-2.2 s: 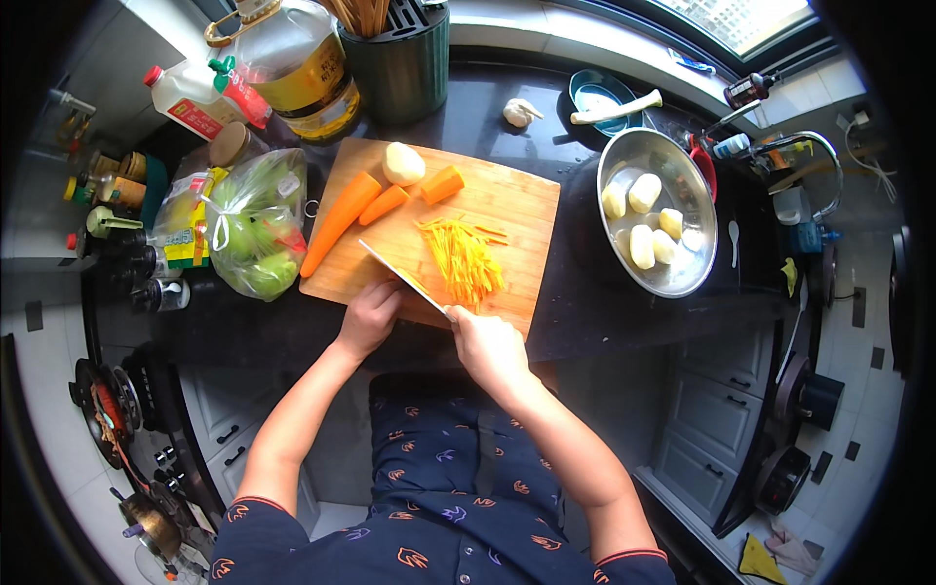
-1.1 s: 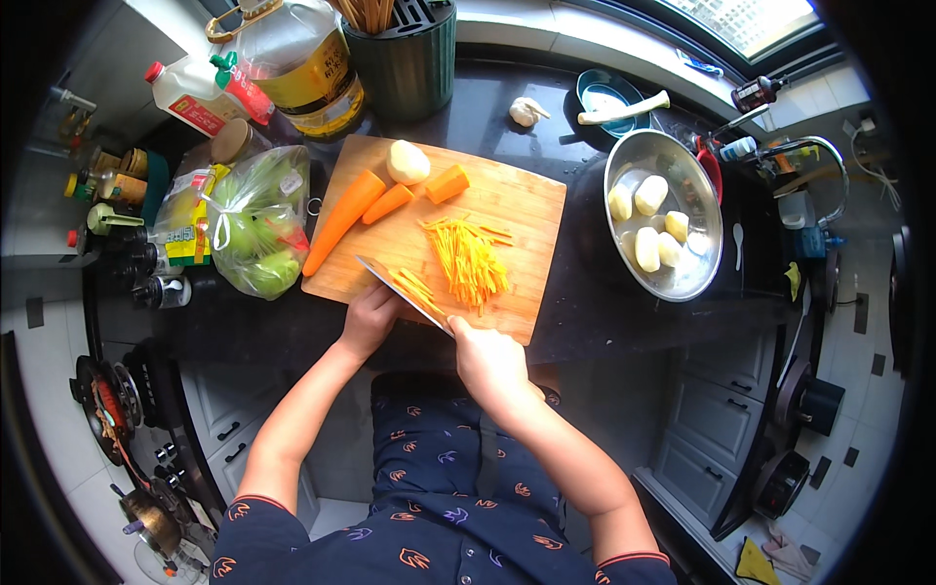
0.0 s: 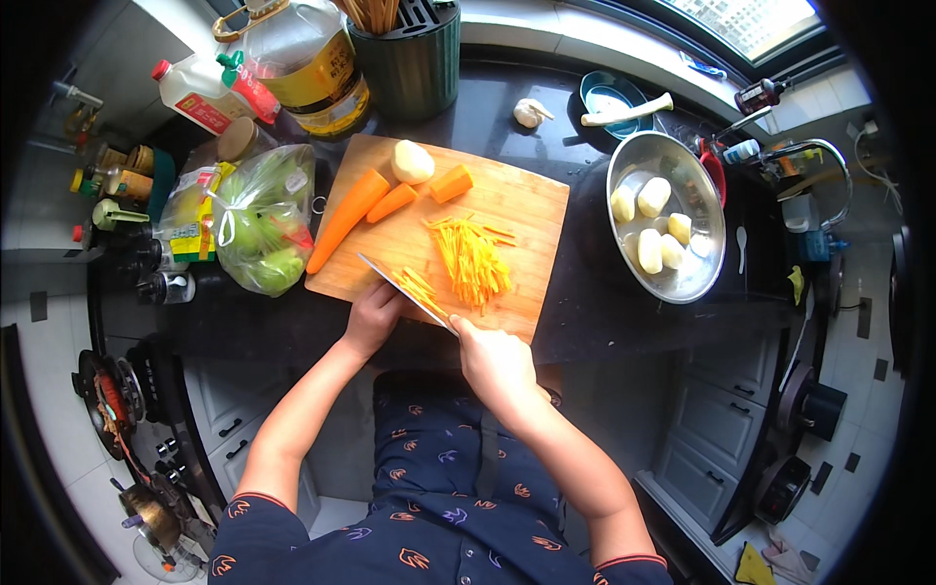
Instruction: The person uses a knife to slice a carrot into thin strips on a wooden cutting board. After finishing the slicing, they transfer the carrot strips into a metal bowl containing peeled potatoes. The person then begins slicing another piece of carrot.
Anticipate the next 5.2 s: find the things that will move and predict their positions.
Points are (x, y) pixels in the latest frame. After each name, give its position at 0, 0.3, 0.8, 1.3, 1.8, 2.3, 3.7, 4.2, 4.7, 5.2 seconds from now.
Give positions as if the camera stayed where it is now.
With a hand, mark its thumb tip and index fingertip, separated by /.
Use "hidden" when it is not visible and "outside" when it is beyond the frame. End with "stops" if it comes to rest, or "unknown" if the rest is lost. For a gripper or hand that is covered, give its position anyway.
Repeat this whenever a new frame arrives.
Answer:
right hand: (467, 340)/(458, 323) (460, 334)/(455, 324) (472, 341)/(465, 328) (465, 338)/(457, 319) (484, 360)/(473, 333) (466, 344)/(456, 317) (469, 349)/(458, 322) (478, 360)/(468, 334) (474, 355)/(464, 331) (463, 342)/(454, 322)

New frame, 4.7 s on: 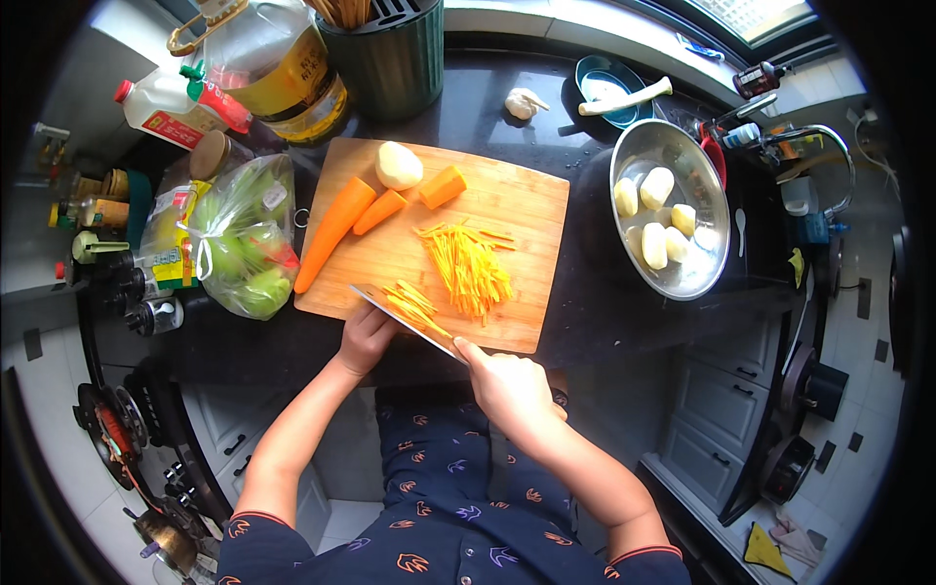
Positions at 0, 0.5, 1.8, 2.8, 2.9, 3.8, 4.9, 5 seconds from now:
cleaver with wooden handle: (407, 320) (398, 313) (399, 314) (404, 305) (406, 307) (397, 296) stops
right hand: (478, 368)/(466, 343) (465, 355)/(454, 334) (466, 358)/(455, 335) (464, 356)/(461, 341) (469, 358)/(464, 342) (453, 347)/(452, 335) stops

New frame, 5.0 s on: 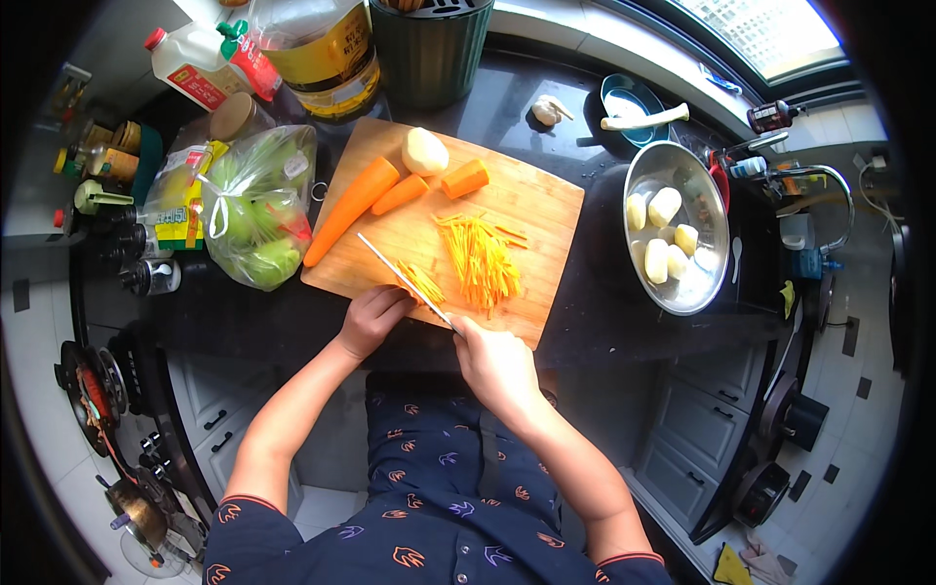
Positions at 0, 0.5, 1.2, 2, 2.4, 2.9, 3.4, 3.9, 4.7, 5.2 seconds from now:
right hand: (460, 339)/(457, 324) (454, 334)/(454, 325) (459, 341)/(459, 332) (463, 343)/(467, 340) (459, 339)/(457, 328) (460, 340)/(462, 333) (457, 333)/(458, 323) (465, 341)/(472, 340) (454, 333)/(456, 324) (455, 334)/(460, 330)

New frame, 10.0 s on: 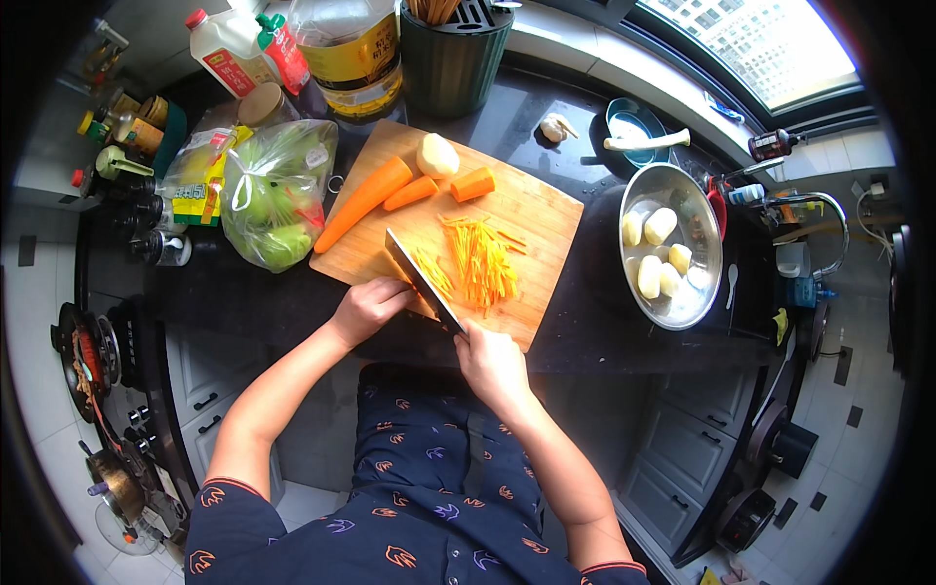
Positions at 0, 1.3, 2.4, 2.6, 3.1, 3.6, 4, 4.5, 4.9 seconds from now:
cleaver with wooden handle: (421, 281) (455, 263) (475, 319) (477, 322) (480, 302) (529, 261) (538, 264) (532, 278) (505, 284)
left hand: (401, 301)/(411, 292) (399, 289)/(408, 280) (448, 287)/(457, 278) (465, 313)/(472, 305) (412, 242)/(422, 223) (438, 306)/(426, 252) (448, 312)/(425, 246) (468, 309)/(447, 227) (481, 306)/(464, 227)
right hand: (459, 337)/(465, 335) (482, 328)/(487, 318) (526, 342)/(514, 327) (521, 345)/(512, 327) (533, 348)/(536, 332) (551, 318)/(556, 309) (550, 318)/(547, 317) (539, 323)/(539, 328) (507, 328)/(506, 334)

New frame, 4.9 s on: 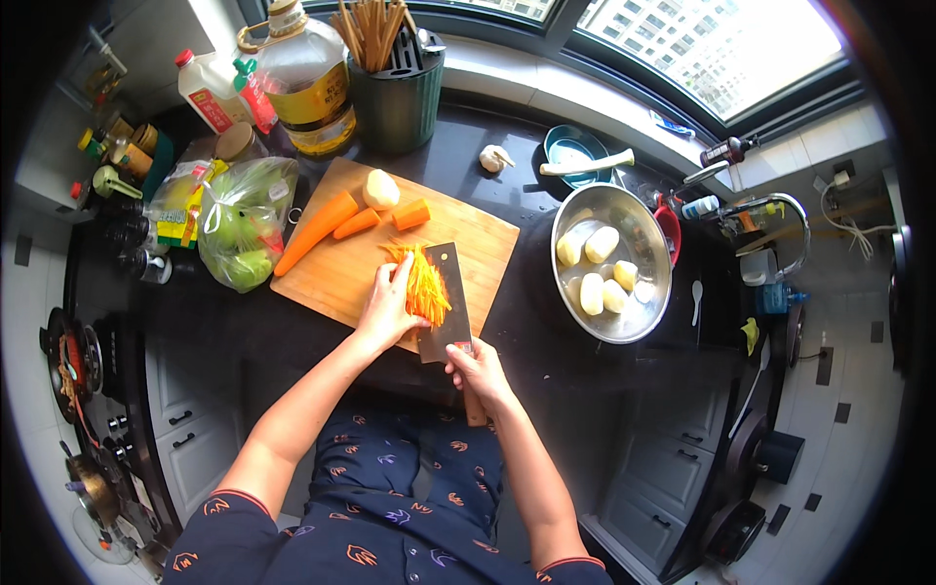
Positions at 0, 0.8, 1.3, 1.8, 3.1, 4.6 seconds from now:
cleaver with wooden handle: (446, 306) (536, 295) (622, 260) (630, 261) (650, 274) (648, 283)
bunch of thin carrot strips: (424, 287) (543, 254) (613, 237) (598, 235) (600, 221) (600, 221)
left hand: (426, 328)/(408, 254) (534, 295)/(544, 218) (601, 248)/(612, 223) (636, 226)/(642, 221) (622, 263)/(624, 255) (620, 268)/(624, 256)
right hand: (449, 347)/(449, 353) (532, 330)/(530, 336) (612, 283)/(609, 284) (619, 295)/(615, 298) (636, 318)/(632, 321) (633, 328)/(629, 331)

